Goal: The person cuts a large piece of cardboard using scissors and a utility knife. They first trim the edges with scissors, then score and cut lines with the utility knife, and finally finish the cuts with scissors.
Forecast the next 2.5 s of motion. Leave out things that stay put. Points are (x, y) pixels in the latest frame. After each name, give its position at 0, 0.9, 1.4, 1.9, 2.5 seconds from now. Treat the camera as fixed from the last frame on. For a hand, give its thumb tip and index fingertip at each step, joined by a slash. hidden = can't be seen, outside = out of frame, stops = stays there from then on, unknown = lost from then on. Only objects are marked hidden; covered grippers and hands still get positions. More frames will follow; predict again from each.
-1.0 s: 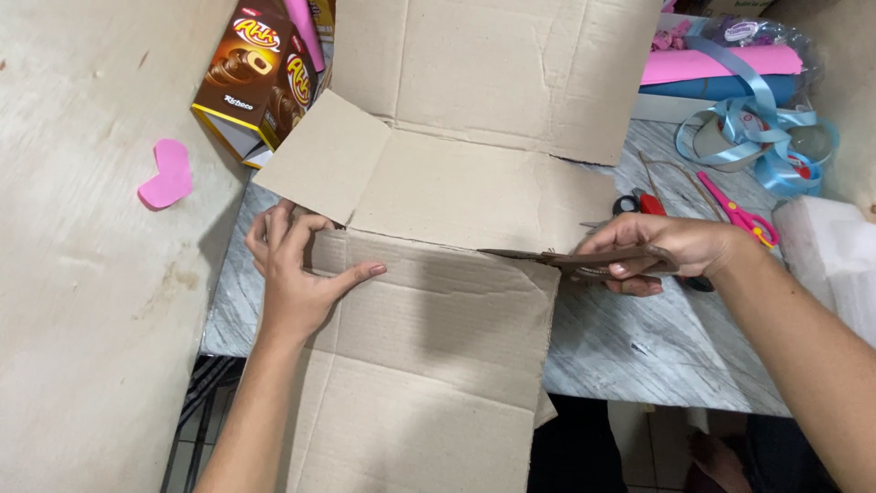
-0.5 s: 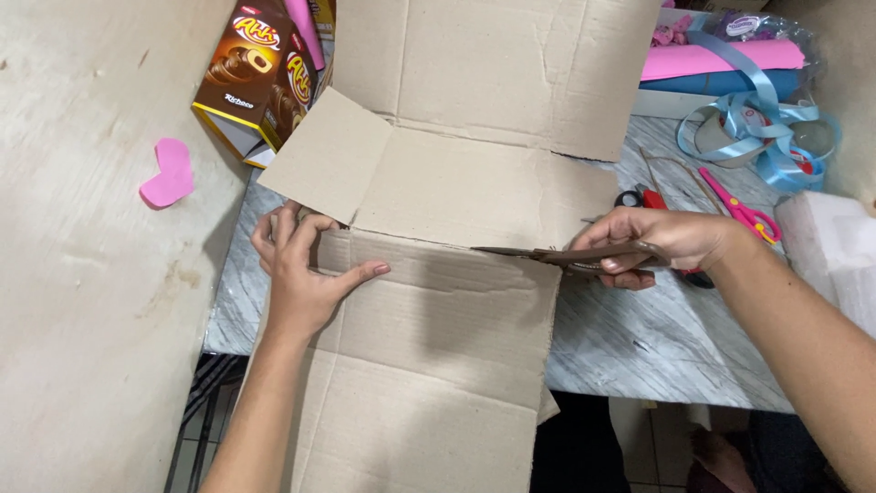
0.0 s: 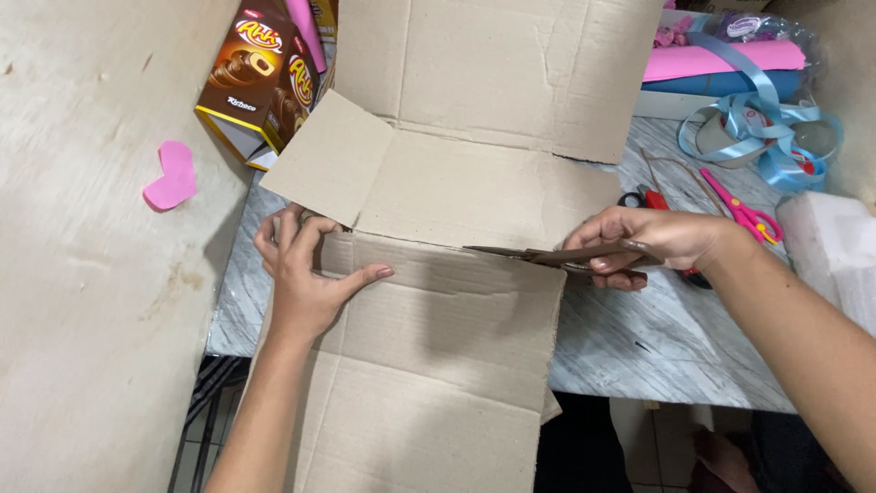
large metal scissors: (567, 257) (556, 256) (544, 254) (540, 255) (536, 253)
right hand: (588, 274)/(564, 273) (584, 271)/(587, 249) (570, 269)/(578, 249) (590, 261)/(590, 236) (565, 273)/(583, 232)

